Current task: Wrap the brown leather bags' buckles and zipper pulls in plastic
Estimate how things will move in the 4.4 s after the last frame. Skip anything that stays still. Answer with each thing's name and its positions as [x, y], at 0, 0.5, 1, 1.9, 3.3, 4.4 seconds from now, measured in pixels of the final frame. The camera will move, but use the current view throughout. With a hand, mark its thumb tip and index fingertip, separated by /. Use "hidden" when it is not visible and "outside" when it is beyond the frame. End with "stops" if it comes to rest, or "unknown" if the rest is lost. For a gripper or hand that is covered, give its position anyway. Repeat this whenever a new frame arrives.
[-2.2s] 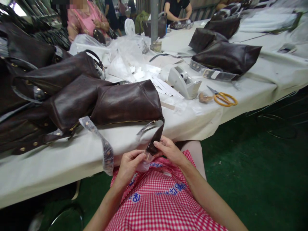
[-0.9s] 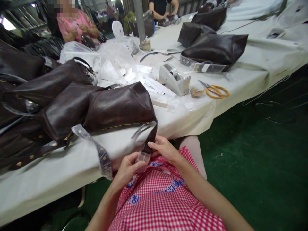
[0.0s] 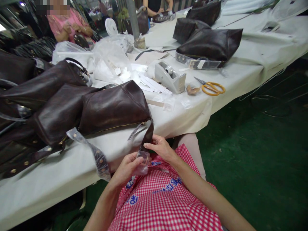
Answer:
small clear plastic sleeve: [141, 164] [141, 167] [140, 165] [137, 168] [138, 166] [142, 163]
left hand: [145, 158]/[148, 158] [146, 160]/[147, 161] [148, 161]/[144, 166] [140, 159]/[142, 156] [142, 151]/[143, 152] [145, 146]/[142, 150]
right hand: [144, 146]/[144, 142] [143, 147]/[143, 144] [142, 147]/[142, 144] [141, 147]/[142, 144] [142, 148]/[143, 145] [150, 150]/[150, 150]

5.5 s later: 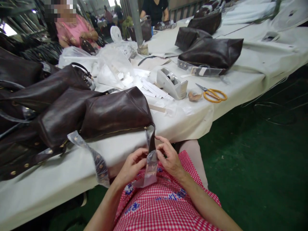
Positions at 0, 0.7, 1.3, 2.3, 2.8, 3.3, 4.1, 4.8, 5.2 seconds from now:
brown leather bag with studded strap: [119, 112] [118, 114] [118, 114] [118, 114] [118, 114] [117, 114] [114, 121] stops
small clear plastic sleeve: [150, 170] [152, 174] [154, 171] [150, 169] [151, 163] [153, 158] [154, 166] [151, 160] [148, 158]
left hand: [150, 160]/[153, 155] [152, 160]/[150, 163] [153, 155]/[150, 161] [150, 157]/[149, 156] [154, 158]/[156, 157] [151, 143]/[150, 148] [154, 153]/[155, 155] [148, 163]/[148, 162] [151, 167]/[150, 156]
right hand: [158, 151]/[157, 153] [156, 152]/[157, 152] [156, 146]/[157, 143] [154, 156]/[153, 144] [156, 149]/[155, 138] [158, 147]/[152, 143] [161, 139]/[162, 138] [153, 157]/[153, 157] [152, 155]/[152, 158]

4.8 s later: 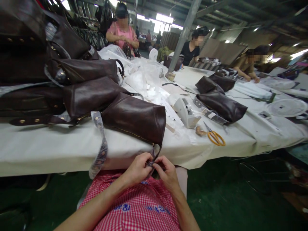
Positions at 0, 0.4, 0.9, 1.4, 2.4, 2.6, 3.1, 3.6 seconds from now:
brown leather bag with studded strap: [135, 119] [134, 118] [135, 116] [134, 116] [131, 116] [130, 117] [134, 115] [133, 113]
small clear plastic sleeve: [151, 167] [149, 164] [154, 161] [157, 159] [153, 163] [152, 160] [160, 146] [160, 142]
left hand: [150, 168]/[151, 166] [152, 172]/[153, 162] [154, 179]/[157, 166] [162, 170]/[163, 158] [158, 164]/[158, 161] [158, 163]/[156, 162] [150, 175]/[152, 171] [101, 172]/[100, 167]
right hand: [155, 164]/[155, 164] [156, 162]/[155, 164] [166, 153]/[165, 156] [169, 146]/[169, 148] [164, 141]/[164, 144] [163, 140]/[163, 143] [165, 127]/[164, 127] [170, 124]/[168, 122]

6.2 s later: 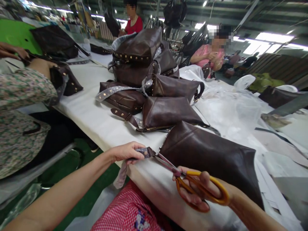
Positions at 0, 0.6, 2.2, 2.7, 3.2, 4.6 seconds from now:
brown leather bag with studded strap: [209, 156] [208, 156] hidden hidden [209, 159] [211, 163]
orange-handled scissors: hidden [182, 172] outside hidden hidden hidden

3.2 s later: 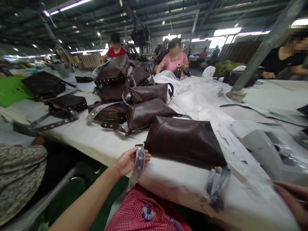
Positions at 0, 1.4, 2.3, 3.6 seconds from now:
brown leather bag with studded strap: [183, 140] [175, 141] [182, 143] [187, 141]
left hand: [138, 147]/[147, 152] [130, 164]/[132, 166] [127, 155]/[126, 151] [123, 147]/[126, 152]
right hand: [207, 180]/[203, 172] [139, 148]/[131, 146] [130, 147]/[130, 148] [130, 147]/[134, 155]

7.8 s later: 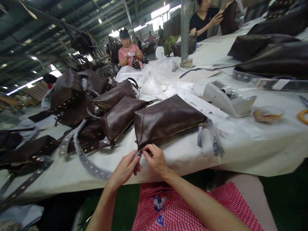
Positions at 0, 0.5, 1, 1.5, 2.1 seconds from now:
left hand: [141, 157]/[140, 162] [140, 160]/[139, 162] [146, 162]/[141, 167] [147, 150]/[145, 156] [151, 171]/[151, 174]
right hand: [145, 151]/[143, 153] [143, 147]/[139, 149] [145, 142]/[142, 146] stops

